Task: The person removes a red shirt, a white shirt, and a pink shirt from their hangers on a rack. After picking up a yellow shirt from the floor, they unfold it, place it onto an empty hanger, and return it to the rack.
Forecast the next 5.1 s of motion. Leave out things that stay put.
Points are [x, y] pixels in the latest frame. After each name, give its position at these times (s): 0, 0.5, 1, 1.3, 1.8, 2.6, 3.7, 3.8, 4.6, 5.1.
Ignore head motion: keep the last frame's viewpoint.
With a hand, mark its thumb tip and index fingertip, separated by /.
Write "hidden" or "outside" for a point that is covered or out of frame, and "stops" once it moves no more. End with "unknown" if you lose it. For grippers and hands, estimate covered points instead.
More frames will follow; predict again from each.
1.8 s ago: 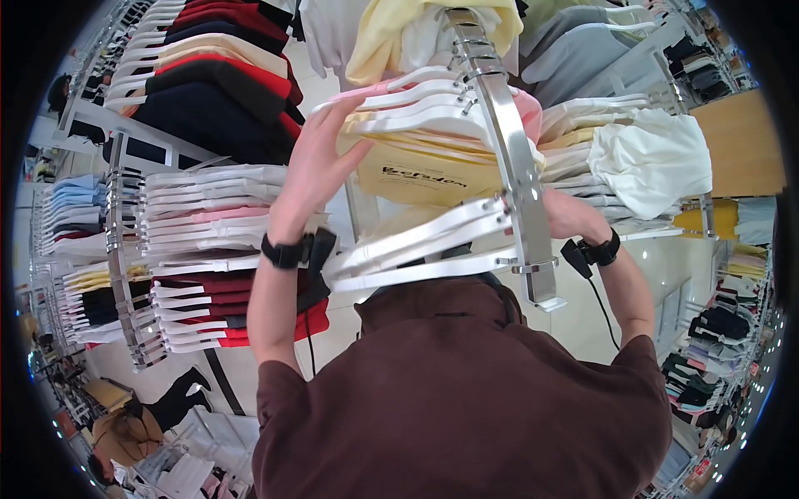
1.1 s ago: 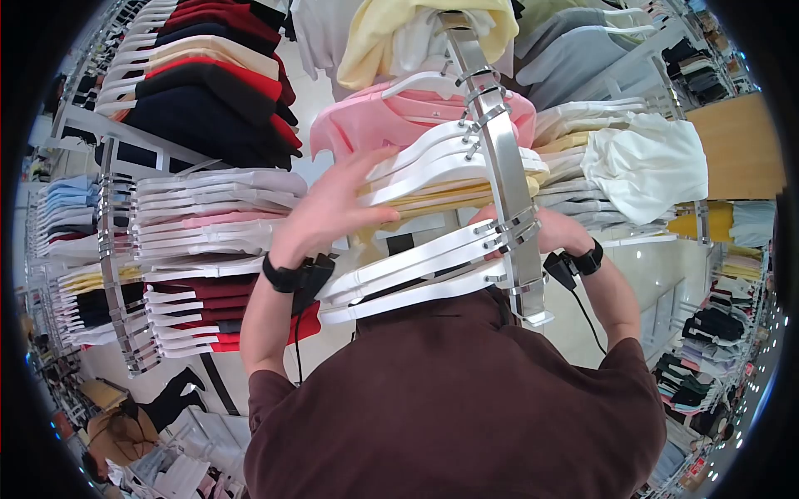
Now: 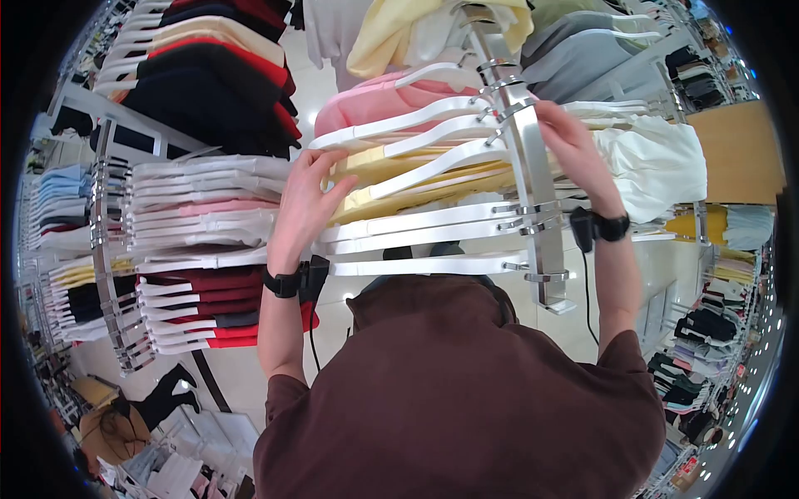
white Boredom T-shirt: hidden [391, 148] [407, 121] [544, 196] [552, 257] [555, 327] [468, 312] [450, 318] [424, 329] [452, 342]
white plastic hanger: [456, 105] [470, 107] [513, 107] [548, 147] [552, 215] [577, 300] [553, 329] [537, 315] [498, 249] [482, 258]
bunch of yellow T-shirts on hangers: [418, 172] [425, 175] [417, 170] [407, 162] [401, 166] stops
left hand: [354, 182]/[343, 154] [378, 201]/[371, 161] [355, 179]/[360, 148] [331, 143]/[347, 117] [427, 280]/[443, 213] [502, 299]/[503, 279] [429, 335]/[431, 329] [426, 331]/[429, 327] [408, 346]/[409, 339] [452, 379]/[456, 367]
right hand: [529, 133]/[517, 120] [495, 126]/[479, 113] [533, 133]/[523, 115] [551, 168]/[543, 163] [546, 225]/[543, 223] [577, 313]/[575, 312] [548, 327]/[548, 316] [531, 321]/[532, 303] [494, 259]/[507, 229] [467, 347]/[465, 322]

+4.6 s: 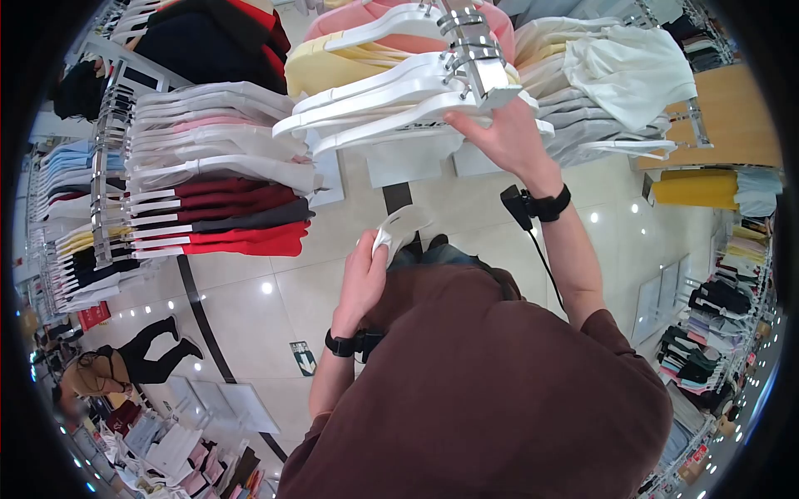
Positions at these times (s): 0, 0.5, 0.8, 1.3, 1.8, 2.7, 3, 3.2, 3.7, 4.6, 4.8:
white Boredom T-shirt: [399, 228] [425, 239] [406, 240] [476, 232] [527, 175] [607, 187] [684, 36] hidden outside outside outside
white plastic hanger: [456, 106] [441, 118] stops
bunch of yellow T-shirts on hangers: [350, 56] [350, 56] [350, 56] [350, 56] [350, 56] [350, 56] [350, 56] [350, 56] [350, 56] [385, 44] [384, 23]
left hand: [380, 245]/[384, 242] [419, 260]/[425, 248] [358, 238]/[361, 229] [397, 258]/[396, 240] [374, 187]/[392, 159] [526, 277]/[538, 208] [386, 187]/[375, 136] [333, 172]/[329, 125] [292, 93]/[292, 68] [328, 84]/[336, 79] [325, 53]/[329, 42]
right hand: [452, 114]/[468, 96] [453, 262]/[450, 232] [489, 252]/[493, 241] [576, 206]/[566, 189] [658, 194]/[645, 164] [599, 197]/[608, 179] [655, 43]/[653, 23] unknown

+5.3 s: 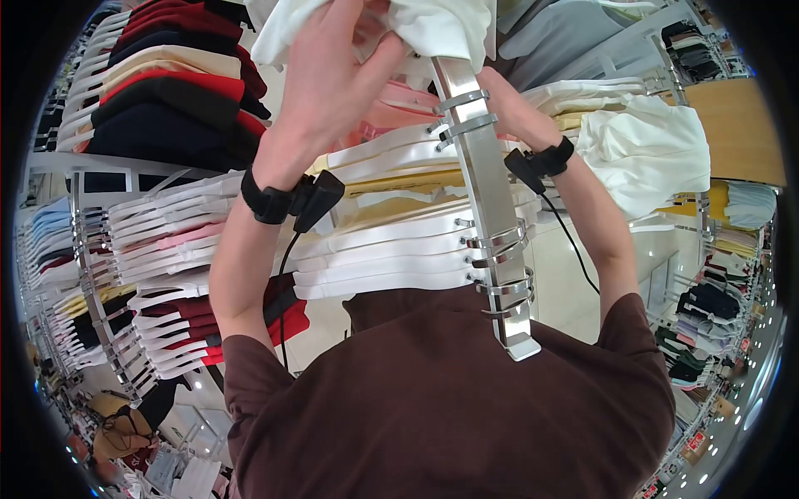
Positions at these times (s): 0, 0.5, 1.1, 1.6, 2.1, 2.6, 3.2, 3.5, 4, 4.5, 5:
white Boredom T-shirt: [418, 22] [417, 16] [380, 21] stops
pink Healing T-shirt: [399, 112] [356, 133] [403, 122] [373, 125] [374, 134] [375, 133] [389, 133] [386, 129] [366, 136] [355, 141] [388, 131]
left hand: [401, 29]/[394, 1] outside [423, 67]/[417, 52] [330, 140]/[324, 118] [320, 186]/[312, 154] [312, 153]/[312, 132] [347, 143]/[354, 126] [323, 149]/[329, 130] [279, 169]/[286, 154] [257, 180]/[271, 179] [299, 196]/[313, 194]
right hand: [447, 98]/[438, 81] [463, 131]/[457, 118] [449, 119]/[443, 97] [463, 128]/[456, 96] [520, 150]/[532, 120] [510, 113]/[520, 91] [475, 130]/[473, 116] [472, 126]/[455, 107] [467, 130]/[450, 113] [451, 138]/[434, 123] [430, 126]/[420, 113]

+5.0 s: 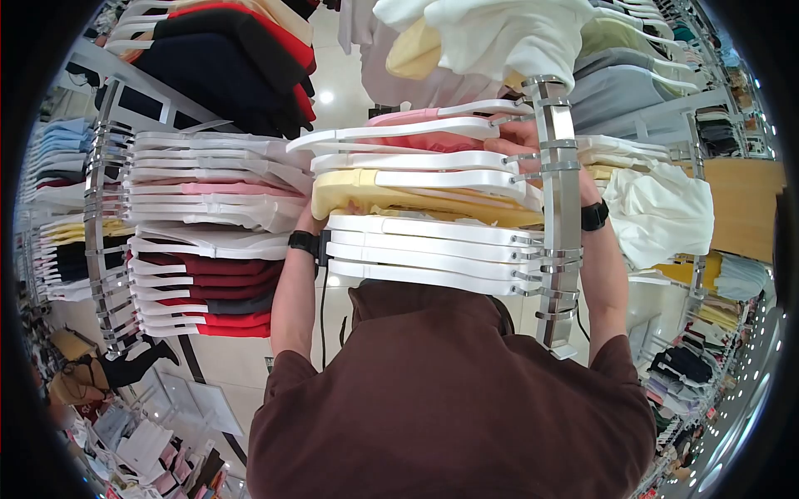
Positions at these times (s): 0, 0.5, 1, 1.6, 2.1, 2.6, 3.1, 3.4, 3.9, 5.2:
pink Healing T-shirt: [424, 141] [409, 136] [326, 270] [368, 285] [419, 324] [475, 372] [483, 352] [478, 359] [476, 379] [512, 350]
white plastic hanger: [472, 127] [484, 119] [502, 133] [491, 140] [491, 140] hidden hidden hidden hidden hidden
left hand: [333, 180]/[346, 183] [337, 220]/[352, 222] [317, 257]/[328, 257] [367, 302]/[372, 309] [419, 391]/[430, 394] [409, 427]/[382, 396] [496, 380]/[478, 347] [483, 396]/[474, 360] [456, 405]/[468, 369] [513, 383]/[514, 360]
right hand: [498, 147]/[487, 133] [513, 165]/[506, 130] [531, 168]/[528, 146] [647, 317]/[630, 318] [462, 326]/[454, 310] [568, 334]/[546, 333] [545, 322]/[528, 328] [542, 325]/[519, 325] [552, 363]/[532, 344] [547, 364]/[532, 354]

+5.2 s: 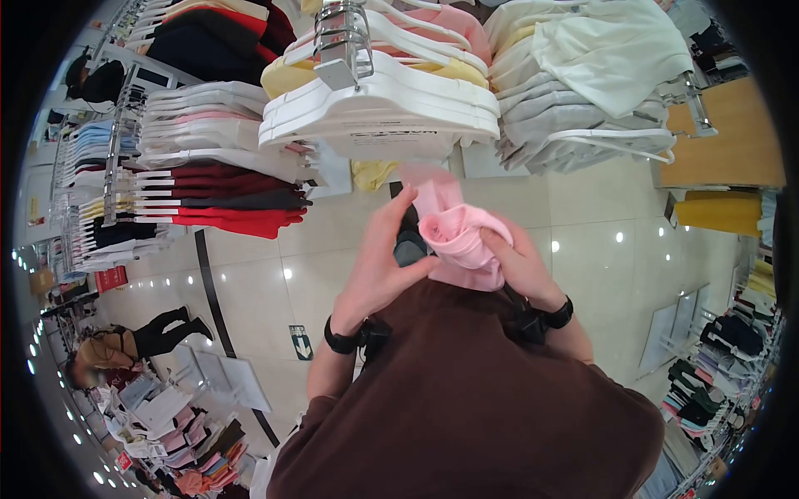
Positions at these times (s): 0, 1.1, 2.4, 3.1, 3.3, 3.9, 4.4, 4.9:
pink Healing T-shirt: [459, 231] outside outside hidden hidden hidden hidden hidden
left hand: [436, 249]/[427, 211] [353, 205]/[358, 186] [349, 243]/[346, 239] [381, 278]/[375, 275] [380, 285]/[376, 281] [341, 294]/[338, 292] [362, 199]/[361, 195] [378, 199]/[377, 195]

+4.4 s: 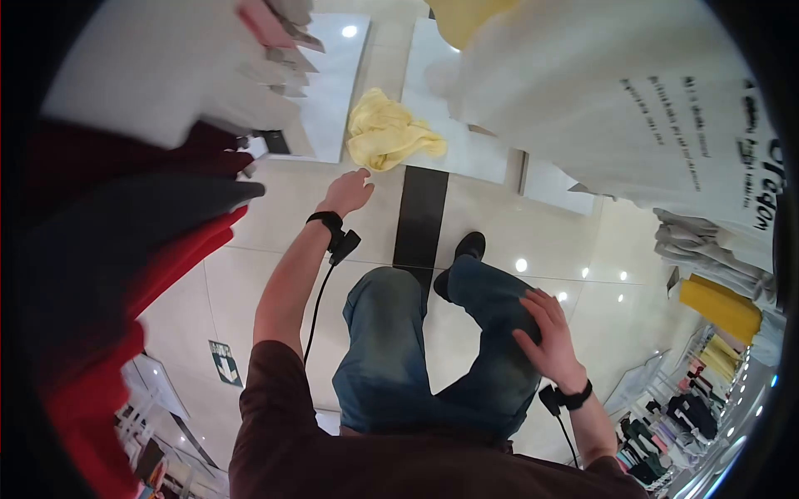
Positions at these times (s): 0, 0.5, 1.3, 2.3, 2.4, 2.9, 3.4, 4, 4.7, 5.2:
left hand: [368, 187]/[364, 177] [384, 186]/[381, 178] [365, 129]/[362, 121] unknown
right hand: [514, 336]/[522, 300] [531, 322]/[544, 302] [532, 307]/[539, 293] unknown

